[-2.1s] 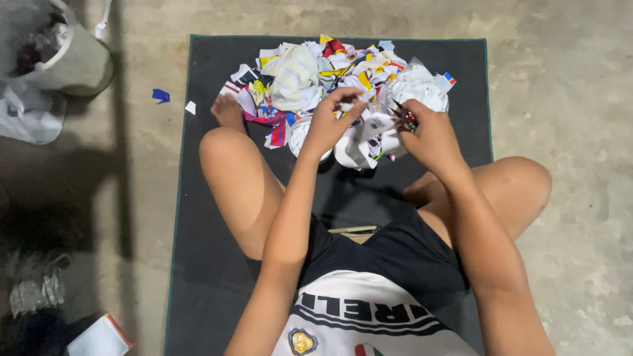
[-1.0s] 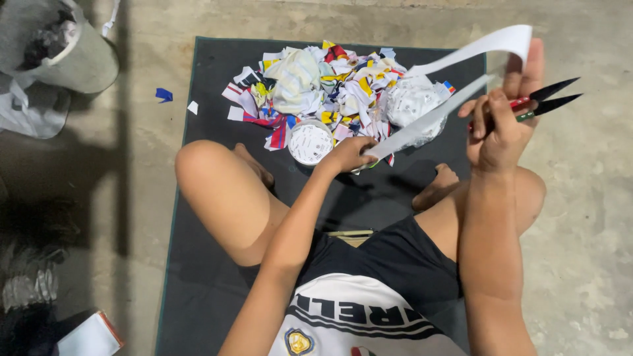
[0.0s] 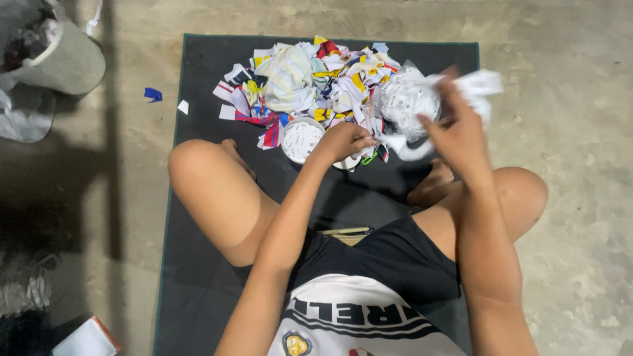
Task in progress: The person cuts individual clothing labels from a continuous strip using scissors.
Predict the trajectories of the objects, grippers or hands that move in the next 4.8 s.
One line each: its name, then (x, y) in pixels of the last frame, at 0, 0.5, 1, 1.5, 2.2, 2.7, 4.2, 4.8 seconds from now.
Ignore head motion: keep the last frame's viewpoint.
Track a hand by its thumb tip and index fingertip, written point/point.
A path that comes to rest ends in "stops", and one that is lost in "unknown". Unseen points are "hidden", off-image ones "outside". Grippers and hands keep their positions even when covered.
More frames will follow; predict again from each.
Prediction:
thread snips with red and green handles: (447, 111) (386, 135) (400, 121) (428, 105) (412, 121) (467, 128) (466, 110) (412, 114)
long white printed label strip: (425, 138) (359, 139) (366, 121) (379, 143) (372, 131) (406, 142) (404, 146) (372, 136)
left hand: (371, 142)/(368, 147) (370, 132)/(366, 131) (356, 88)/(356, 95) (369, 111)/(381, 104) (357, 97)/(351, 115) (354, 133)/(349, 138) (387, 172)/(402, 144) (375, 137)/(375, 95)
right hand: (418, 116)/(441, 82) (371, 146)/(367, 123) (371, 139)/(369, 118) (396, 117)/(390, 103) (389, 140)/(371, 120) (454, 154)/(418, 113) (444, 121)/(422, 85) (401, 126)/(396, 106)

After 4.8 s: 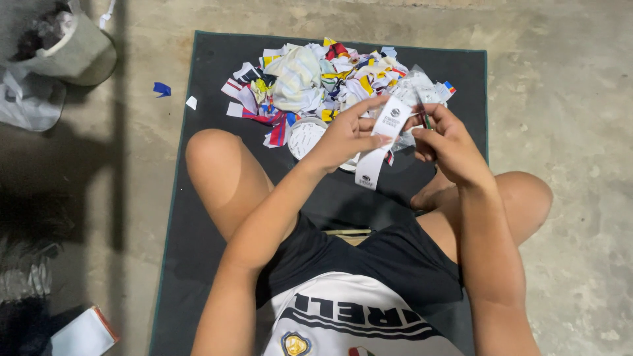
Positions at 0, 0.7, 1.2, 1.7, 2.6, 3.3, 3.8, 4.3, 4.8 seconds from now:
thread snips with red and green handles: (425, 119) (416, 129) (399, 142) stops
left hand: (388, 140)/(389, 97) (383, 136)/(393, 90) (389, 154)/(406, 108) stops
right hand: (413, 130)/(409, 110) (407, 137)/(415, 137) (405, 141)/(409, 146) stops

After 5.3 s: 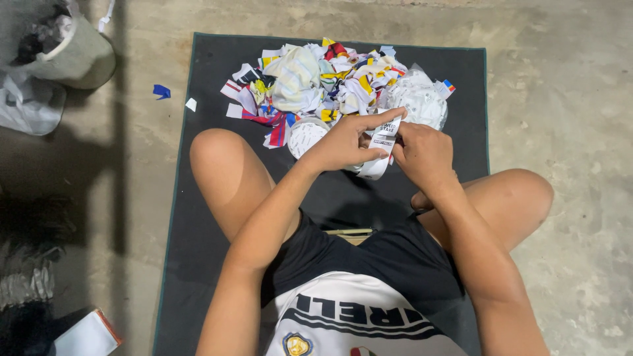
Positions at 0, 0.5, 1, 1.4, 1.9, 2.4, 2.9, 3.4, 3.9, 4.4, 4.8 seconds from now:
thread snips with red and green handles: (397, 138) (396, 139) (396, 139) (396, 140) (396, 140) (397, 138) (414, 120) (444, 101) (446, 104) (450, 103) (445, 107)
long white printed label strip: (382, 146) (381, 147) (382, 147) (381, 148) (381, 148) (378, 149) (372, 147) (348, 135) (351, 148) stops
left hand: (387, 154)/(402, 110) (388, 154)/(403, 111) (386, 154)/(404, 112) (384, 154)/(401, 114) (384, 155)/(401, 114) (386, 150)/(401, 103) (380, 143)/(392, 98) (353, 122)/(355, 83) (312, 125)/(311, 113) (299, 131)/(288, 125) (319, 154)/(316, 145)
right hand: (401, 141)/(403, 145) (401, 141)/(403, 146) (395, 139)/(403, 147) (393, 138)/(403, 148) (394, 140)/(404, 148) (396, 139)/(400, 143) (391, 129)/(392, 113) (415, 106)/(411, 95) (418, 105)/(415, 94) (421, 104)/(419, 93) (419, 108)/(415, 99)

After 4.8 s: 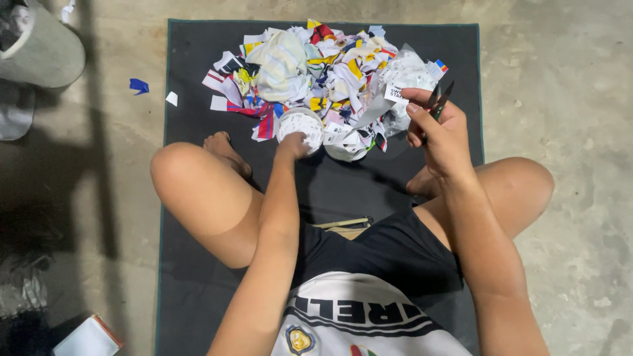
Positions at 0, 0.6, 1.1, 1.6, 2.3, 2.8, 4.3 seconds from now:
thread snips with red and green handles: (437, 103) (432, 107) (430, 107) (429, 109) (429, 110) (415, 118) (390, 138)
short white printed label piece: (382, 105) (378, 109) (379, 111) (374, 111) (378, 112) (381, 122) (349, 119)
left hand: (309, 147)/(305, 138) (332, 157)/(315, 143) (324, 171)/(306, 155) (326, 154)/(308, 146) (326, 144)/(310, 133) (372, 106)/(383, 86) (347, 112)/(350, 80)
right hand: (410, 105)/(406, 95) (407, 112)/(404, 100) (404, 112)/(402, 100) (402, 112)/(402, 102) (404, 115)/(403, 101) (389, 123)/(388, 105) (365, 148)/(360, 137)

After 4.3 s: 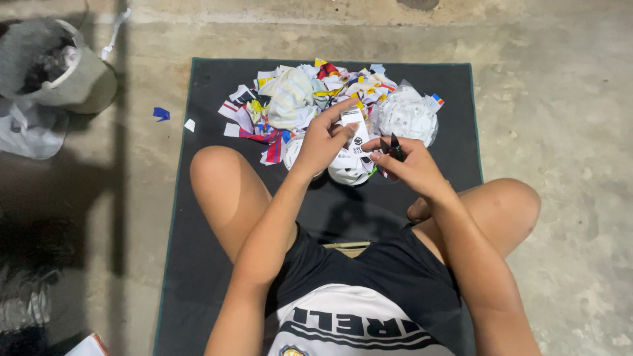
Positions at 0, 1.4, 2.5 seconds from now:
thread snips with red and green handles: (393, 149) (412, 137) (395, 150)
short white printed label piece: (355, 133) (373, 150) (379, 159)
left hand: (354, 127)/(357, 99) (375, 142)/(382, 112) (380, 158)/(391, 127)
right hand: (370, 157)/(365, 149) (395, 138)/(397, 138) (397, 149)/(401, 153)

